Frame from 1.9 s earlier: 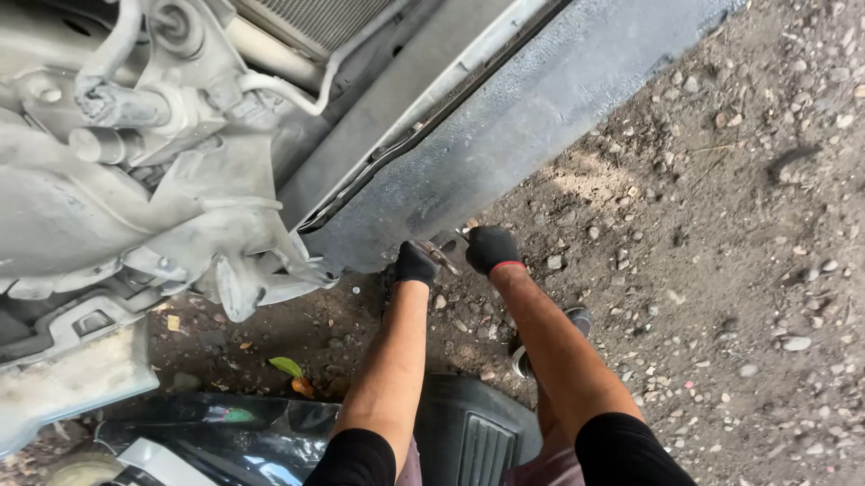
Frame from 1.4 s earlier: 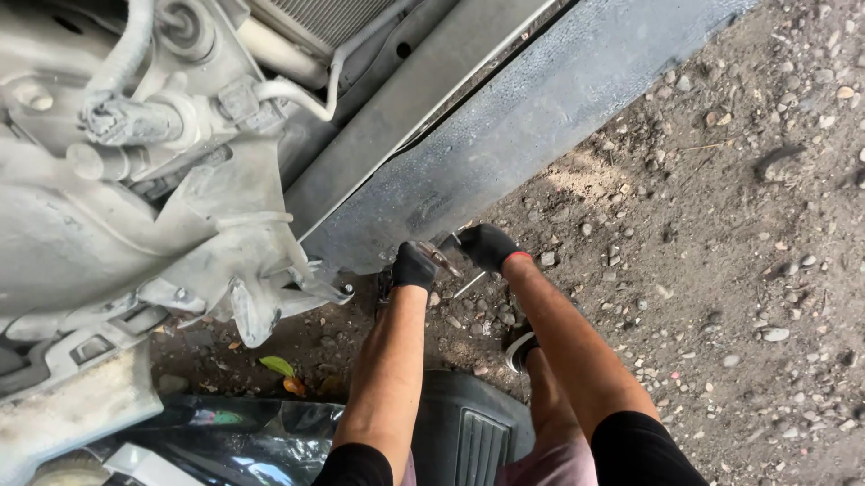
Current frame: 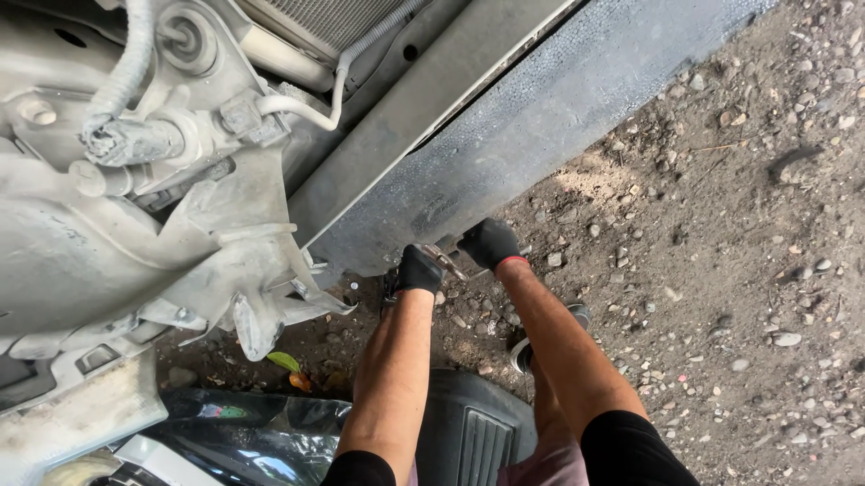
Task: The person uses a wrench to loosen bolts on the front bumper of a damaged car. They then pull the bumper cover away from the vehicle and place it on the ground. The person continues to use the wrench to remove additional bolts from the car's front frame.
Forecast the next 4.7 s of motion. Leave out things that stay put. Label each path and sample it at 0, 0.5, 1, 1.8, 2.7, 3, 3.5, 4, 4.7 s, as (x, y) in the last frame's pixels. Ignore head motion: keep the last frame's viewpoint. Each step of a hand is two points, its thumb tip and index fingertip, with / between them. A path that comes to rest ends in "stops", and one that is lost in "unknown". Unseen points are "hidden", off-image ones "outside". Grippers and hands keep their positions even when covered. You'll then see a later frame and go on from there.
metal T-handle socket wrench: (482, 265) (481, 268) (476, 262) (471, 262) (501, 247) (497, 249) (491, 246) (492, 243) (500, 246)
left hand: (442, 256)/(437, 254) (436, 250)/(441, 240) (444, 244)/(436, 243) (435, 246)/(428, 250) (412, 261)/(399, 249) (391, 252)/(390, 223) (384, 207)/(410, 191) (399, 204)/(425, 194) (376, 217)/(397, 209)
right hand: (459, 242)/(470, 241) (457, 242)/(463, 233) (455, 236)/(459, 234) (448, 235)/(442, 235) (456, 221)/(453, 225) (453, 211)/(447, 218) (457, 204)/(447, 202) (453, 204)/(447, 205) (464, 203)/(456, 198)

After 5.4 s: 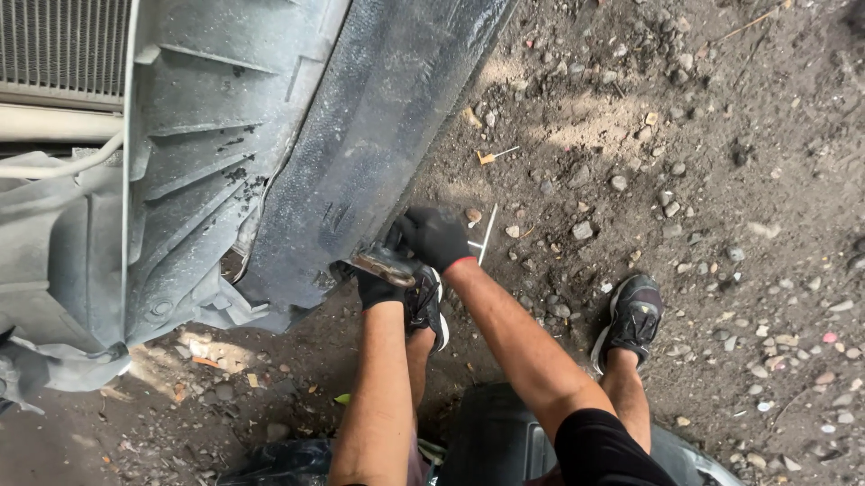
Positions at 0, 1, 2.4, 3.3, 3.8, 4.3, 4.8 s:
metal T-handle socket wrench: (459, 239) (459, 250) (455, 236) (459, 255) (457, 263) (444, 258) (444, 259)
left hand: (383, 228)/(396, 218) (359, 240)/(392, 221) (358, 255)/(390, 240) (362, 254)/(385, 242) (359, 252)/(382, 233) (360, 252)/(379, 233) (357, 250)/(373, 234)

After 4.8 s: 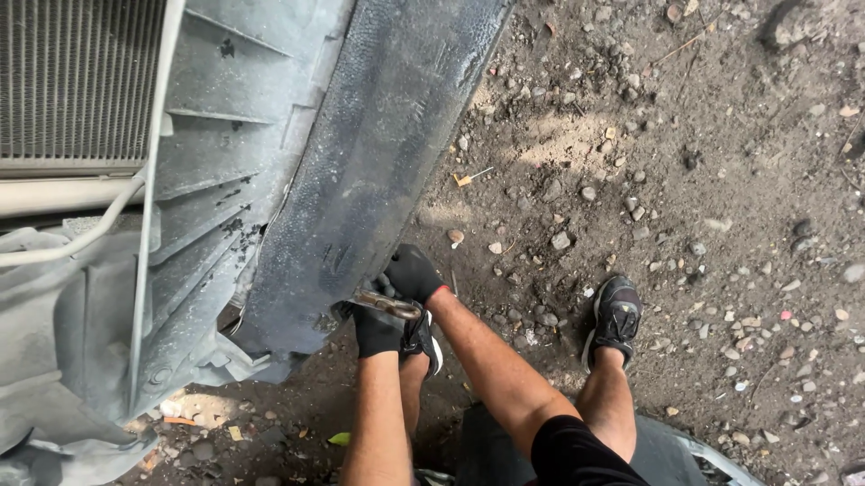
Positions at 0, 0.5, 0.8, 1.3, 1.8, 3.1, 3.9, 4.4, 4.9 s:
metal T-handle socket wrench: (439, 281) (444, 263) (447, 264) (453, 265) (429, 251) (459, 277) outside outside hidden
ribbed gray plastic bumper shroud: (223, 169) (223, 169) (223, 169) (223, 169) (223, 169) (223, 169) (223, 169) outside outside
left hand: (348, 281)/(362, 263) (359, 272)/(379, 274) (363, 271)/(384, 273) (368, 270)/(395, 260) (428, 255)/(440, 251) (426, 254)/(430, 255) (814, 286)/(808, 299) unknown
right hand: (376, 257)/(380, 264) (378, 250)/(386, 244) (383, 253)/(385, 243) (396, 251)/(388, 235) (424, 233)/(435, 220) (467, 298)/(469, 304) outside unknown

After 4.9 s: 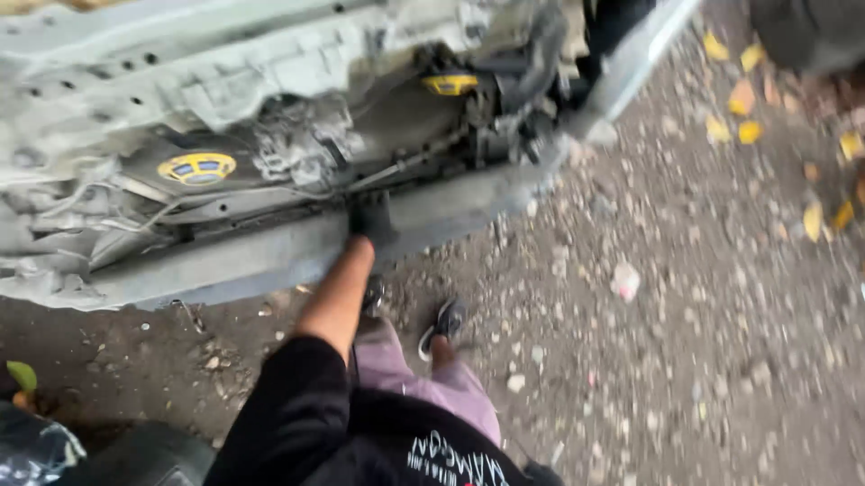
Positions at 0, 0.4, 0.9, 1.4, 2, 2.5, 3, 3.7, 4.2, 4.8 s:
metal T-handle socket wrench: (507, 367) (589, 334) (562, 307) (568, 293) outside outside outside outside outside hidden
black-handled clip pry tool: hidden hidden hidden hidden hidden outside outside outside outside (613, 202)
ribbed gray plastic bumper shroud: (338, 229) (323, 224) (307, 245) (305, 219) (308, 224) (311, 238) (313, 234) (307, 235) (296, 239) (329, 215)
left hand: (396, 208)/(381, 177) (376, 208)/(369, 181) (359, 213)/(357, 211) (340, 197)/(338, 195) (373, 211)/(364, 192) (376, 212)/(361, 191) (375, 208)/(361, 194) (373, 205)/(358, 183) (379, 213)/(368, 185) (481, 193)/(465, 159)

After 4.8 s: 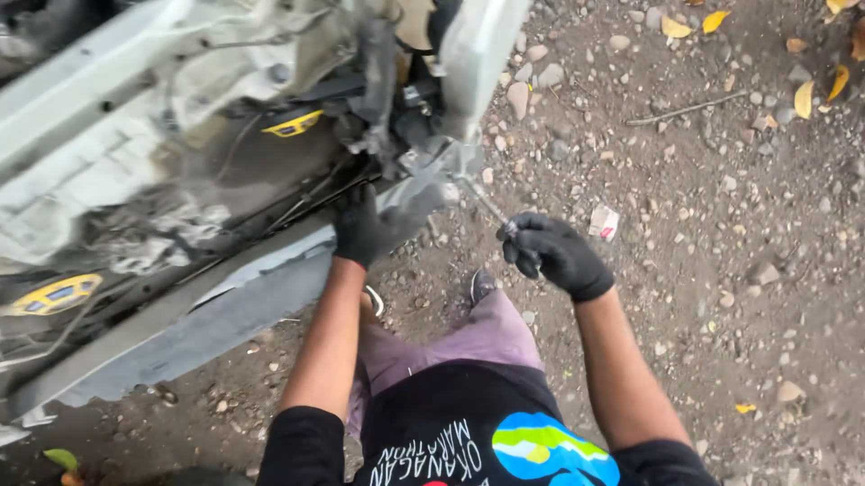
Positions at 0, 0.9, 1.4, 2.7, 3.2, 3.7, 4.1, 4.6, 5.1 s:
black-handled clip pry tool: (500, 219) (484, 177) (481, 176) (480, 148) (475, 159) (493, 163) (491, 166) (495, 150) (480, 238)
ribbed gray plastic bumper shroud: (257, 270) (277, 254) (275, 253) (282, 249) (281, 246) (300, 246) (290, 257) (290, 256) (251, 297)
left hand: (395, 212)/(368, 180) (395, 178)/(370, 170) (396, 178)/(370, 173) (393, 178)/(367, 164) (395, 183)/(369, 165) (445, 187)/(443, 185) (438, 156)/(453, 167) (442, 173)/(452, 178) (412, 248)/(420, 240)
right hand: (519, 233)/(500, 233) (488, 189)/(483, 177) (487, 188)/(482, 177) (494, 153)/(477, 148) (488, 165)/(477, 161) (498, 173)/(491, 164) (503, 178)/(494, 167) (504, 159)/(494, 156) (481, 246)/(478, 238)

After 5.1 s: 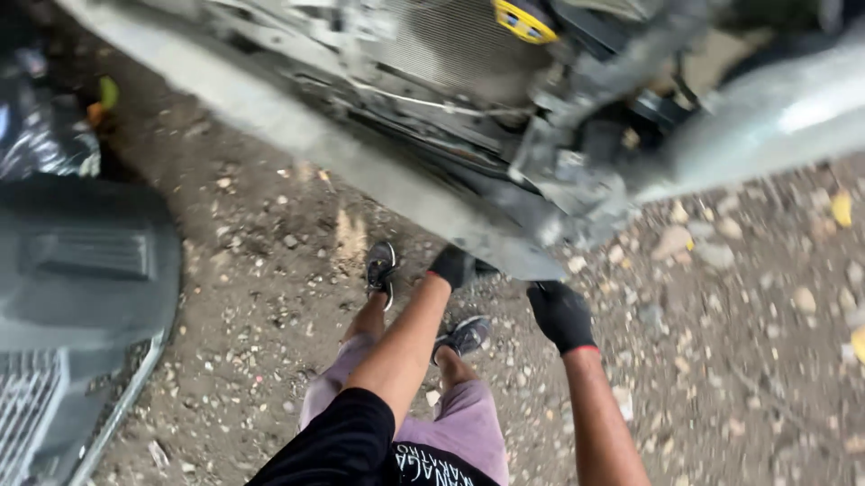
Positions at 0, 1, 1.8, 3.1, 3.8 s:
black-handled clip pry tool: (538, 285) (227, 155) (191, 43) (154, 37) (136, 38)
ribbed gray plastic bumper shroud: (338, 155) (338, 155) (370, 89) (352, 93) (345, 91)
left hand: (476, 234)/(488, 236) (130, 132)/(146, 132) outside (135, 15)/(146, 12) (153, 16)/(154, 9)
right hand: (530, 292)/(535, 284) (224, 163)/(234, 159) (191, 47)/(195, 34) (148, 41)/(157, 35) (136, 46)/(137, 33)

